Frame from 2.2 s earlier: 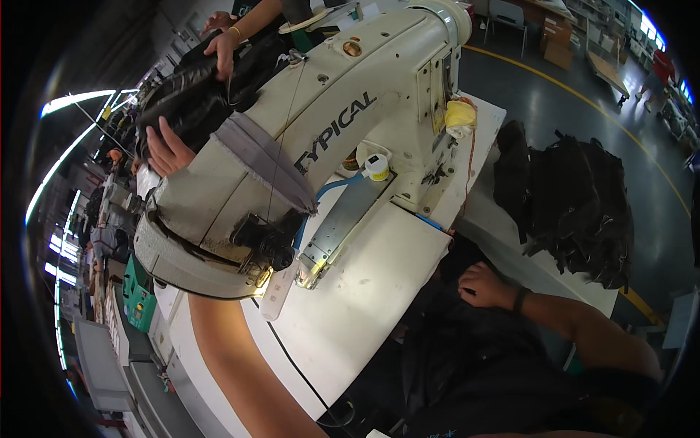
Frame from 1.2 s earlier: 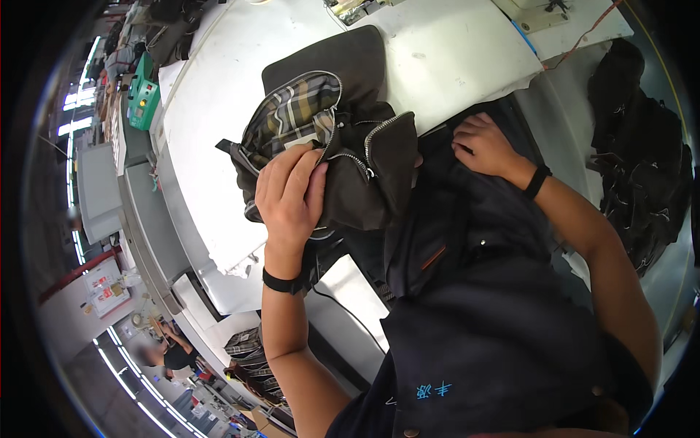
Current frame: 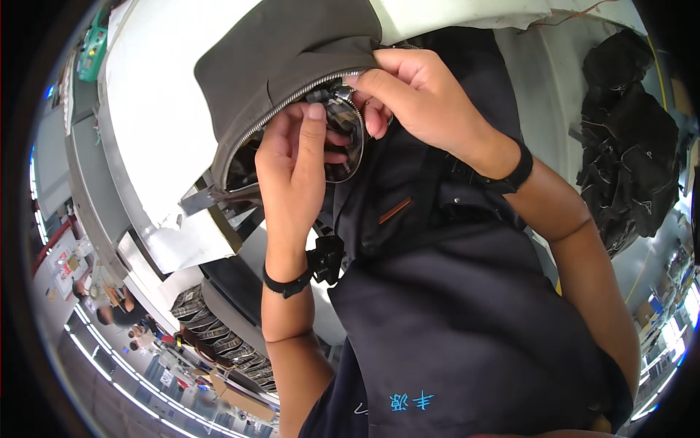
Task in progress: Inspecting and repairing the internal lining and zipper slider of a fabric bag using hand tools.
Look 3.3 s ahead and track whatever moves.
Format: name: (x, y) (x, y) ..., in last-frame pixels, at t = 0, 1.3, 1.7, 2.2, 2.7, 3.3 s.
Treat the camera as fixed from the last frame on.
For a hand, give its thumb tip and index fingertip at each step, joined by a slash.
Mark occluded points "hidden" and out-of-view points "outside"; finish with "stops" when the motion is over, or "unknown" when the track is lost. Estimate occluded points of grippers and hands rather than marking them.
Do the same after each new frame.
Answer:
dark fabric zipper bag with plaid lining: (290, 88) (331, 105) (366, 131) (359, 211) (325, 191) (337, 190)
left hand: (318, 106)/(326, 114) (367, 120)/(377, 114) (345, 146)/(359, 60) (319, 128)/(317, 62) (274, 106)/(291, 87) (317, 106)/(325, 92)
right hand: (351, 76)/(360, 103) (410, 90)/(389, 86) (400, 53)/(392, 80) (324, 61)/(389, 82) (328, 111)/(356, 95) (351, 97)/(363, 105)

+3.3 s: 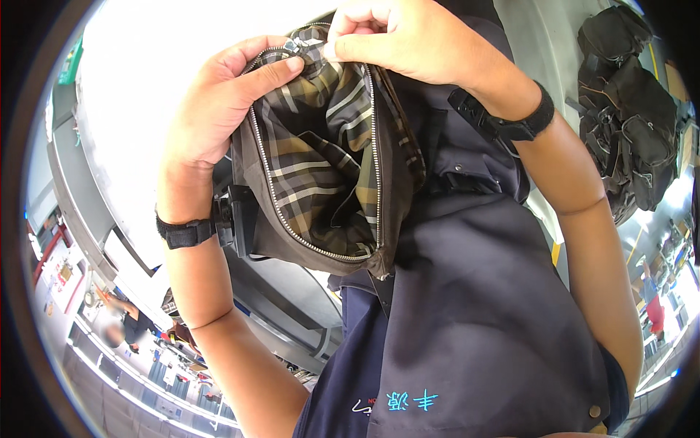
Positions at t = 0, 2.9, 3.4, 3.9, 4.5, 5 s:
dark fabric zipper bag with plaid lining: (325, 155) (353, 160) (358, 153) (351, 151) (361, 169) (325, 120)
left hand: (299, 63)/(307, 51) (345, 74)/(344, 62) (348, 69)/(346, 61) (308, 98)/(304, 92) (299, 123)/(288, 114) (238, 82)/(240, 83)

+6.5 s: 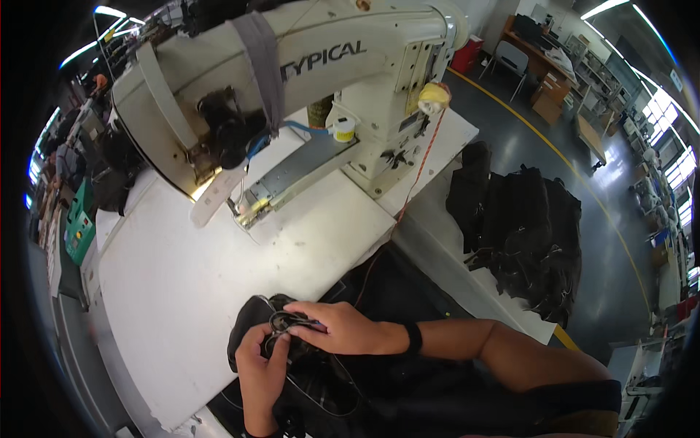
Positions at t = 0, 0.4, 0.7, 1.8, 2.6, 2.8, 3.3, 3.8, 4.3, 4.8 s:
blue-handled thread snips: (308, 323) (318, 288) (323, 296) (316, 287) (313, 286) (311, 285) (311, 283) (314, 287) (316, 312) (317, 312)
left hand: (284, 334)/(280, 329) (273, 312)/(279, 320) (274, 313)/(283, 315) (276, 313)/(285, 312) (274, 316)/(280, 315) (274, 315)/(281, 314) (286, 325)/(286, 318) (285, 322)/(287, 320) (283, 316)/(290, 318) (282, 314)/(288, 316)
right hand: (298, 331)/(291, 304) (293, 315)/(291, 301) (298, 334)/(306, 316) (298, 323)/(306, 316) (296, 320)/(306, 316) (295, 317)/(305, 313) (294, 315)/(307, 315) (293, 316)/(306, 313) (313, 330)/(305, 318) (313, 330)/(305, 317)

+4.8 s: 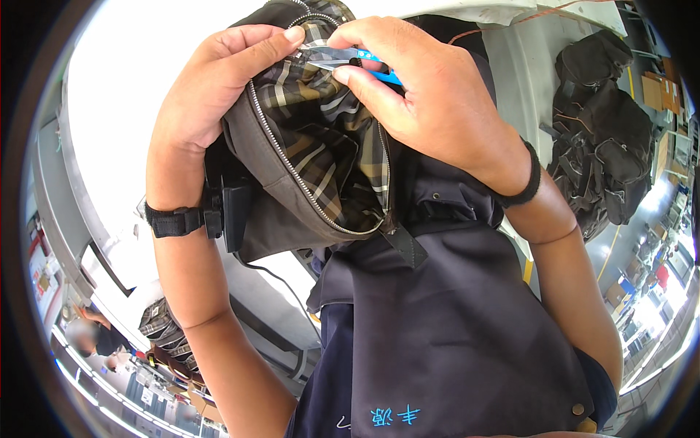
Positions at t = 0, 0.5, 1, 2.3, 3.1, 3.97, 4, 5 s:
blue-handled thread snips: (352, 60) (350, 61) (352, 54) (328, 41) stops
left hand: (296, 36)/(305, 47) (291, 35)/(305, 46) (288, 33)/(302, 45) (290, 45)/(302, 47) (287, 44)/(304, 51) (286, 44)/(302, 50) (286, 44)/(302, 50) (294, 54)/(308, 58)
right hand: (347, 76)/(345, 45) (337, 78)/(339, 45) (351, 71)/(353, 39) (353, 50)/(342, 30) (356, 46)/(334, 22) (353, 51)/(334, 28) (353, 52)/(333, 29) (352, 44)/(339, 29)

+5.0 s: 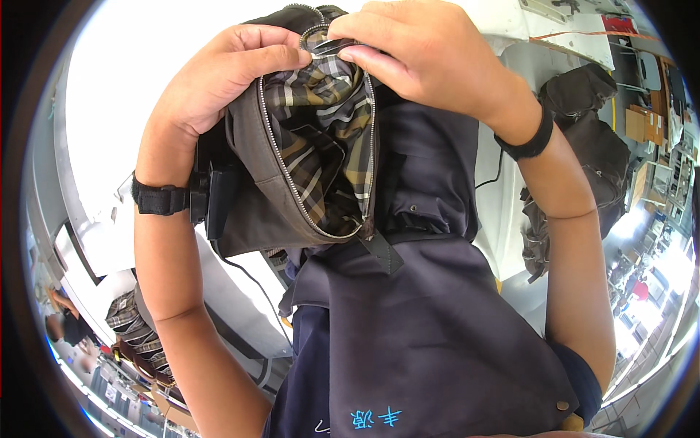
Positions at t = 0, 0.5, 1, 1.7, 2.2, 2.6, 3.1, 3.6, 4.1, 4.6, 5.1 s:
blue-handled thread snips: (335, 46) (330, 47) (337, 46) (337, 47) (338, 48) (337, 49) (336, 49) (355, 42) (348, 48) (340, 50) (338, 54)
right hand: (357, 53)/(349, 37) (365, 57)/(362, 44) (361, 55)/(359, 40) (361, 52)/(359, 37) (362, 49)/(367, 40) (363, 52)/(365, 39) (363, 51)/(377, 42) (356, 54)/(340, 39) (359, 58)/(353, 37) stops

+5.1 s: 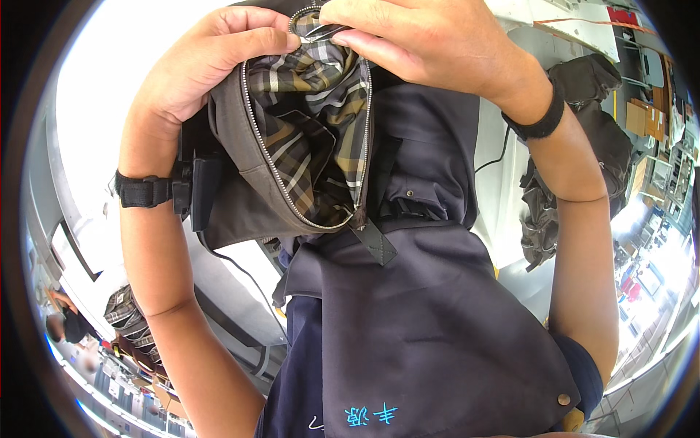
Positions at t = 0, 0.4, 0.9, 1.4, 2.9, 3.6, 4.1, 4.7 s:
right hand: (352, 34)/(347, 17) (354, 35)/(351, 21) (353, 36)/(347, 17) (350, 35)/(367, 26) stops

